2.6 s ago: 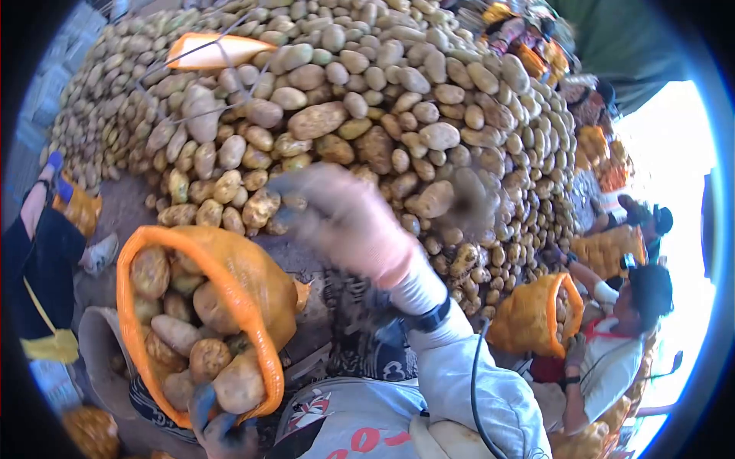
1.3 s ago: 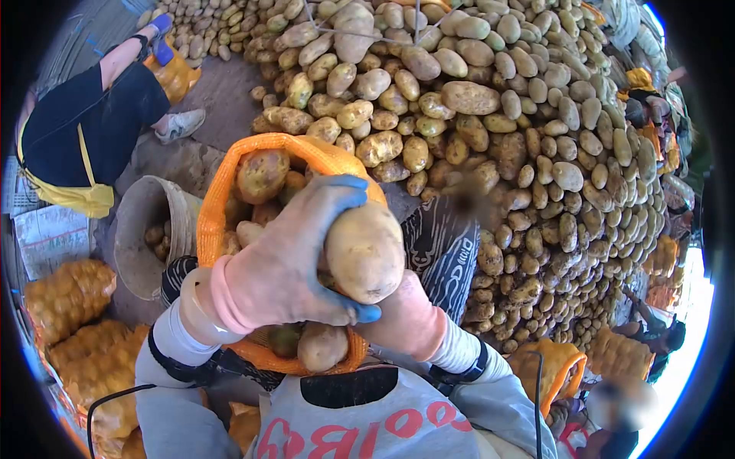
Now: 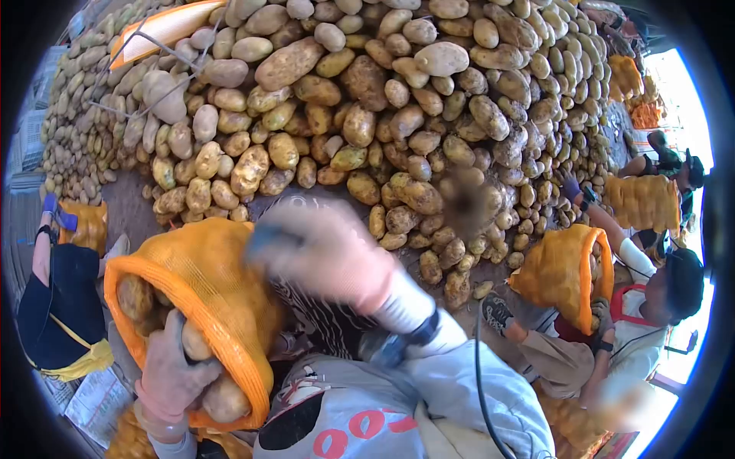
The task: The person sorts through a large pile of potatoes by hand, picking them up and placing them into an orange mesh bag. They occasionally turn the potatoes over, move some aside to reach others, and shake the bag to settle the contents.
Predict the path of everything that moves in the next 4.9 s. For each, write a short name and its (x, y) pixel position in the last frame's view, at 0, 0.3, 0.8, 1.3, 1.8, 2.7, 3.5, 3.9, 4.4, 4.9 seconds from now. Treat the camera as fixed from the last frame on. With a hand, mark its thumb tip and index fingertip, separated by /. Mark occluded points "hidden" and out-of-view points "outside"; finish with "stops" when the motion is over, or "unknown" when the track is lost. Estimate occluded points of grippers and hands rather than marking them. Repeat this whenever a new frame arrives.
orange mesh bag: (195, 321) (194, 328) (185, 337) (192, 328) (180, 339) (193, 343) (204, 325) (191, 355) (191, 355) (200, 349)
small tan potato: hidden hidden (146, 249) (161, 320) (161, 320) hidden hidden hidden hidden hidden
long pale yellow potato: (442, 59) (442, 59) (442, 59) (442, 59) (442, 59) (442, 59) (438, 55) (137, 298) (155, 313) (162, 305)
left hand: (220, 360)/(191, 309) (205, 379)/(175, 326) (155, 378)/(133, 360) (178, 376)/(153, 349) (126, 320)/(94, 298) (130, 331)/(123, 310) (132, 319)/(128, 310) (123, 356)/(95, 288) (141, 332)/(130, 297) (185, 327)/(152, 275)
right hand: (272, 247)/(277, 226) (420, 169)/(427, 159) (152, 296)/(100, 268) (266, 158)/(269, 134) (383, 98)/(386, 80) (169, 359)/(156, 349) (432, 67)/(446, 39) (191, 316)/(128, 224) (184, 319)/(172, 263) (162, 282)/(161, 276)

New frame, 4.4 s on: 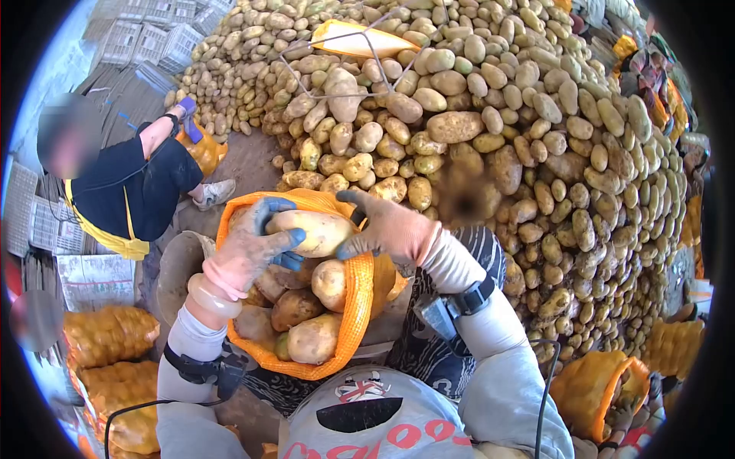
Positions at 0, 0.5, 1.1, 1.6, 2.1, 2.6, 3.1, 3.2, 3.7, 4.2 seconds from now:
orange mesh bag: (304, 289) (324, 284) (332, 258) (320, 257) (323, 256) (297, 273) (285, 262) (284, 263) (290, 263) (312, 252)
long pale yellow potato: (310, 233) (328, 230) (335, 229) (331, 234) (327, 233) (333, 231) stops
large brown potato: (505, 169) (505, 169) (505, 169) (505, 169) (505, 169) (445, 154) (252, 198) (255, 194) (273, 190) (273, 190)
left hand: (300, 234)/(292, 209) (338, 256)/(332, 205) (351, 249)/(327, 205) (340, 256)/(325, 213) (342, 253)/(324, 213) (264, 206)/(259, 171) (249, 171)/(251, 157) (247, 168)/(248, 153) (257, 195)/(260, 162) (274, 183)/(268, 168)
right hand: (338, 251)/(341, 210) (354, 210)/(352, 207) (478, 191)/(495, 194) (477, 196)/(498, 197) (471, 186)/(482, 199) (475, 139)/(446, 127) (269, 212)/(239, 172) (271, 200)/(249, 168) (389, 145)/(391, 117) (483, 187)/(485, 183)

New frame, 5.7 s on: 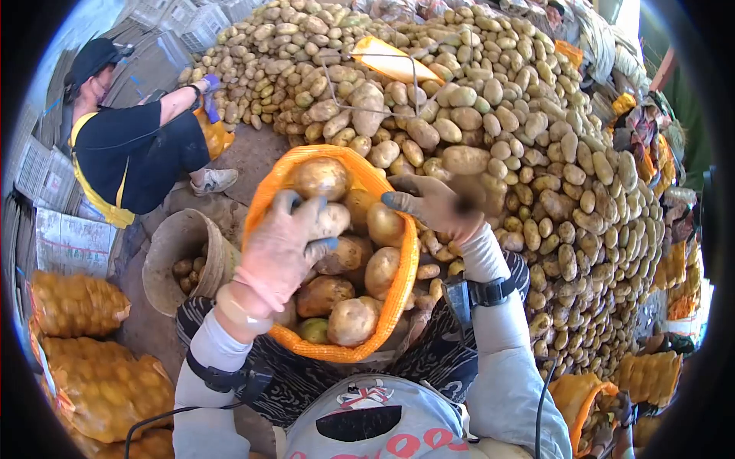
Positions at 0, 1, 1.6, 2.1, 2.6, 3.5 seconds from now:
orange mesh bag: (331, 252) (336, 238) (330, 255) (333, 252) (329, 244) (327, 251)
oblong dusty pale potato: (325, 219) (323, 215) (314, 218) (307, 221) stops
left hand: (317, 235)/(310, 190) (309, 242)/(309, 199) (315, 246)/(321, 212) (245, 240)/(235, 205) (271, 260)/(253, 232) (308, 300)/(297, 252)
right hand: (385, 201)/(387, 185) (426, 251)/(430, 251) (349, 222)/(351, 205) (416, 247)/(415, 238) (423, 291)/(422, 279) (394, 181)/(388, 161)

